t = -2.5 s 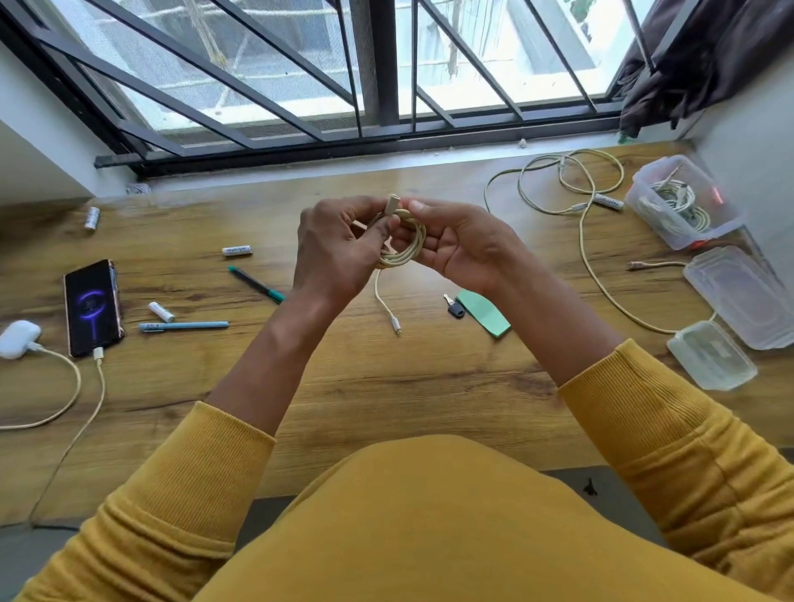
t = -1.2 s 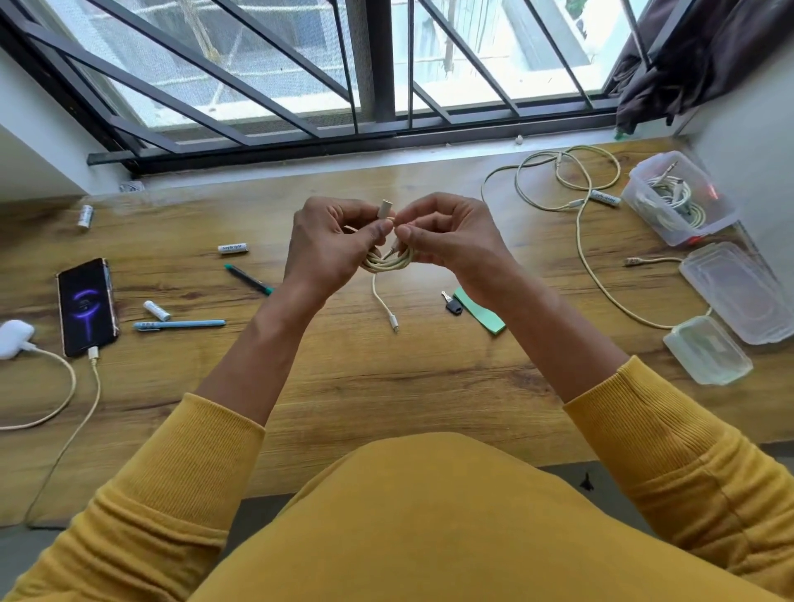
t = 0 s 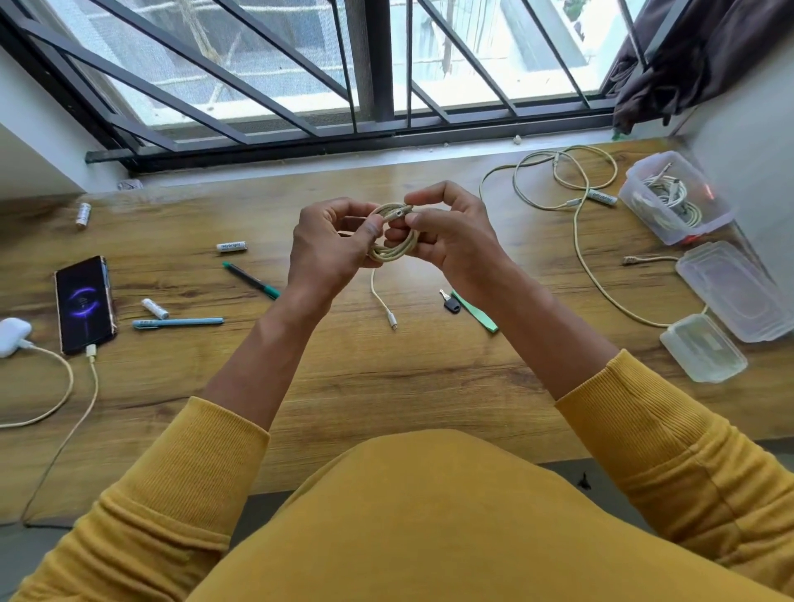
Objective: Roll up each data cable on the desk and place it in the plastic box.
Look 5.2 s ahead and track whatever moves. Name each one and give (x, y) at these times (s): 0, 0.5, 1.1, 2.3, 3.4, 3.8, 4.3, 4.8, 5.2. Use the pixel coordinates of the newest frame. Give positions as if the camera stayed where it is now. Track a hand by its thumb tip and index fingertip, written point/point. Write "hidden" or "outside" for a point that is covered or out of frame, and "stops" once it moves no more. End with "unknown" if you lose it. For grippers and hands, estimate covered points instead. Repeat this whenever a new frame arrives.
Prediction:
cream data cable: (392, 233) (394, 239) (501, 228) (682, 208) (694, 204) stops
cream data cable: (531, 169) (531, 169) (531, 169) (531, 169) (531, 169) (531, 169) (504, 183) (503, 201) (474, 201)
left hand: (380, 220)/(382, 214) (375, 221)/(387, 224) (478, 234)/(478, 219) (659, 202)/(672, 188) (536, 243)/(548, 230) (474, 272)/(483, 256) (386, 289)/(380, 263) (421, 284)/(408, 260) (401, 210)/(431, 227)
right hand: (411, 226)/(410, 206) (417, 243)/(414, 233) (528, 234)/(532, 219) (716, 194)/(700, 185) (641, 252)/(629, 248) (546, 260)/(532, 251) (468, 286)/(458, 277) (422, 296)/(413, 293) (408, 274)/(388, 280)

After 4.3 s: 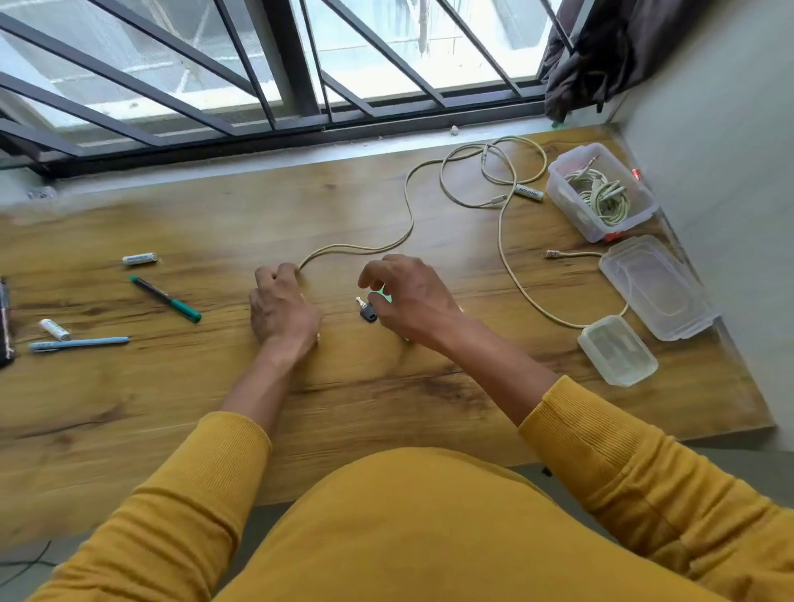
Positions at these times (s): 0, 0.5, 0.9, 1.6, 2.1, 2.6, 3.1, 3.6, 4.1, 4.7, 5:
cream data cable: (428, 180) (422, 200) (381, 204) (383, 222) (346, 248) (339, 159) (381, 185) (359, 199) (329, 214) (326, 221) (327, 221)
left hand: (297, 299)/(292, 272) (323, 295)/(311, 270) (270, 225)/(309, 240) (343, 278)/(361, 275) (291, 215)/(292, 238) (275, 198)/(294, 228) (337, 240)/(348, 229) (317, 243)/(324, 241) (283, 200)/(287, 179) (280, 200)/(296, 213) (278, 197)/(288, 223)
right hand: (373, 295)/(363, 286) (323, 309)/(315, 305) (284, 293)/(266, 299) (355, 161)/(354, 114) (295, 227)/(295, 264) (330, 144)/(309, 155) (342, 144)/(332, 125) (331, 211)/(301, 180) (285, 234)/(277, 245) (271, 245)/(269, 246) (266, 238)/(265, 254)

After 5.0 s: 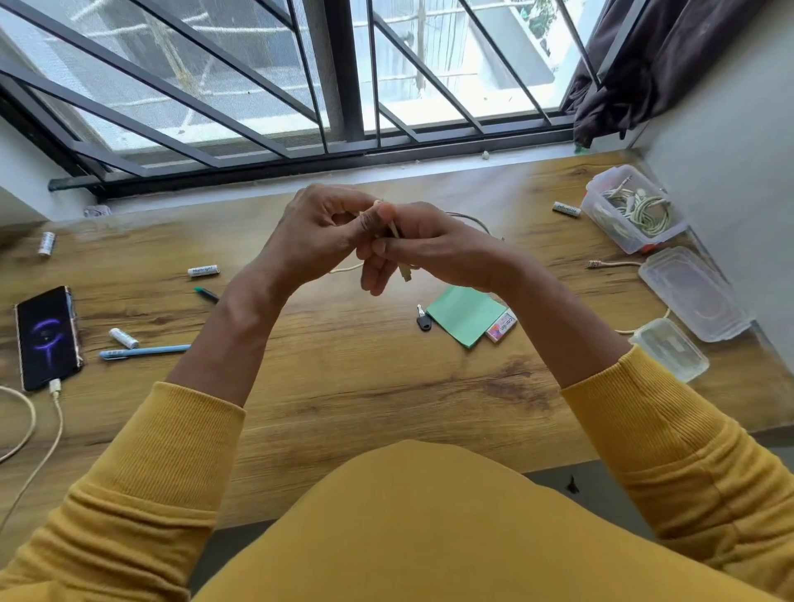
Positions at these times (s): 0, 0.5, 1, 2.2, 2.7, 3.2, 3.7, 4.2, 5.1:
cream data cable: (395, 232) (377, 249) (418, 183) (399, 216) (423, 174) (400, 257) (406, 218) (419, 186) (415, 169)
left hand: (393, 204)/(394, 228) (394, 192)/(359, 229) (379, 211)/(391, 232) (375, 165)/(368, 190) (413, 233)/(423, 238) (396, 201)/(381, 215) (361, 179)/(357, 222) (397, 227)/(394, 214) (414, 181)/(395, 174)
right hand: (376, 241)/(368, 257) (370, 268)/(365, 285) (418, 153)/(371, 139) (388, 193)/(382, 241) (434, 135)/(393, 132) (401, 205)/(376, 291) (394, 182)/(359, 231) (438, 152)/(388, 148) (437, 153)/(398, 144)

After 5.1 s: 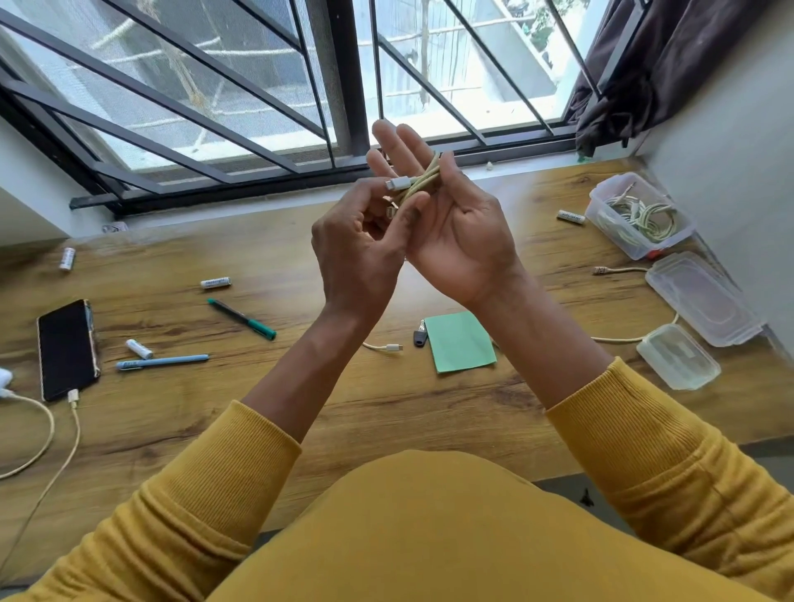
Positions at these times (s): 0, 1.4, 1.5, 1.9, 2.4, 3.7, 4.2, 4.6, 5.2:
cream data cable: (419, 181) (413, 209) (419, 217) (418, 224) (410, 241) (394, 266) (391, 249) (387, 233) (372, 240)
left hand: (418, 192)/(400, 186) (390, 206)/(395, 219) (399, 203)/(401, 220) (395, 211)/(397, 239) (392, 238)/(392, 260) (387, 242)/(371, 207) (365, 234)/(382, 253) (353, 213)/(374, 244) (347, 204)/(362, 241)
right hand: (440, 165)/(403, 157) (386, 226)/(381, 243) (383, 226)/(377, 237) (382, 227)/(383, 240) (353, 292)/(384, 242) (401, 269)/(387, 268) (395, 251)/(383, 244) (403, 243)/(390, 230) (393, 222)/(376, 230)

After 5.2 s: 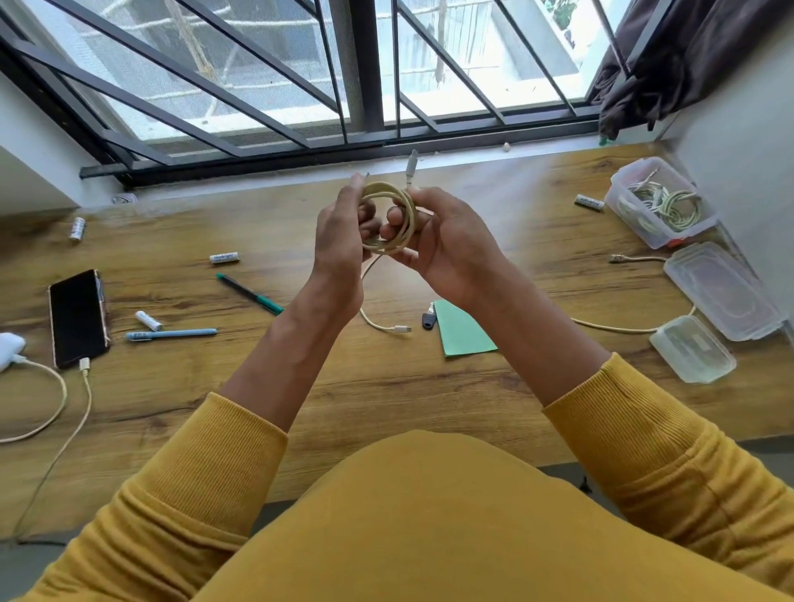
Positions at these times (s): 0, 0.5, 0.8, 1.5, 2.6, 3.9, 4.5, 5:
cream data cable: (386, 217) (382, 218) (385, 221) (376, 225) (394, 222) (377, 232) (395, 192) (395, 207)
left hand: (361, 178)/(375, 217) (370, 172)/(375, 214) (377, 181)/(374, 212) (353, 187)/(360, 213) (373, 178)/(370, 228) (367, 185)/(359, 236) (372, 220)/(380, 213) (382, 239)/(398, 223)
right hand: (408, 199)/(390, 207) (404, 190)/(393, 202) (408, 186)/(400, 202) (410, 186)/(397, 195) (397, 209)/(408, 212) (394, 228)/(397, 208) (421, 197)/(420, 177) (413, 207)/(423, 188)

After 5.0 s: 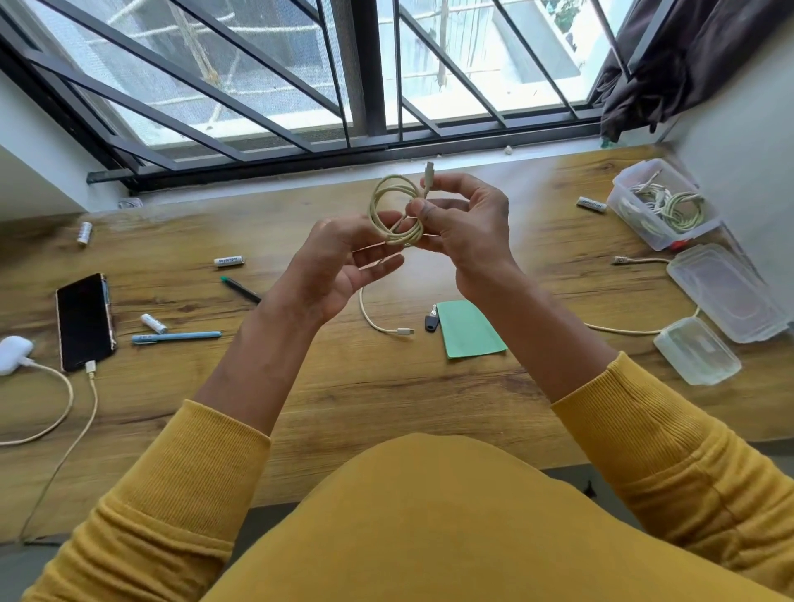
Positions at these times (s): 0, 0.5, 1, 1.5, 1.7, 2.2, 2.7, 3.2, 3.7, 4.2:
cream data cable: (397, 210) (395, 212) (399, 212) (379, 208) (374, 219) (377, 240) (378, 253) (394, 242) (388, 252) (423, 259)
left hand: (385, 242)/(400, 226) (389, 236)/(373, 211) (393, 220)/(381, 201) (348, 208)/(350, 201) (347, 222)/(341, 207) (375, 204)/(370, 217) (371, 229)/(350, 205) (377, 225)/(374, 222) (359, 229)/(364, 233) (402, 248)/(402, 239)
right hand: (416, 210)/(425, 191) (415, 215)/(420, 199) (418, 216)/(424, 203) (404, 208)/(405, 189) (398, 218)/(382, 202) (391, 219)/(371, 235) (383, 252)/(380, 240) (408, 233)/(397, 226) (406, 235)/(391, 234) (441, 263)/(437, 249)

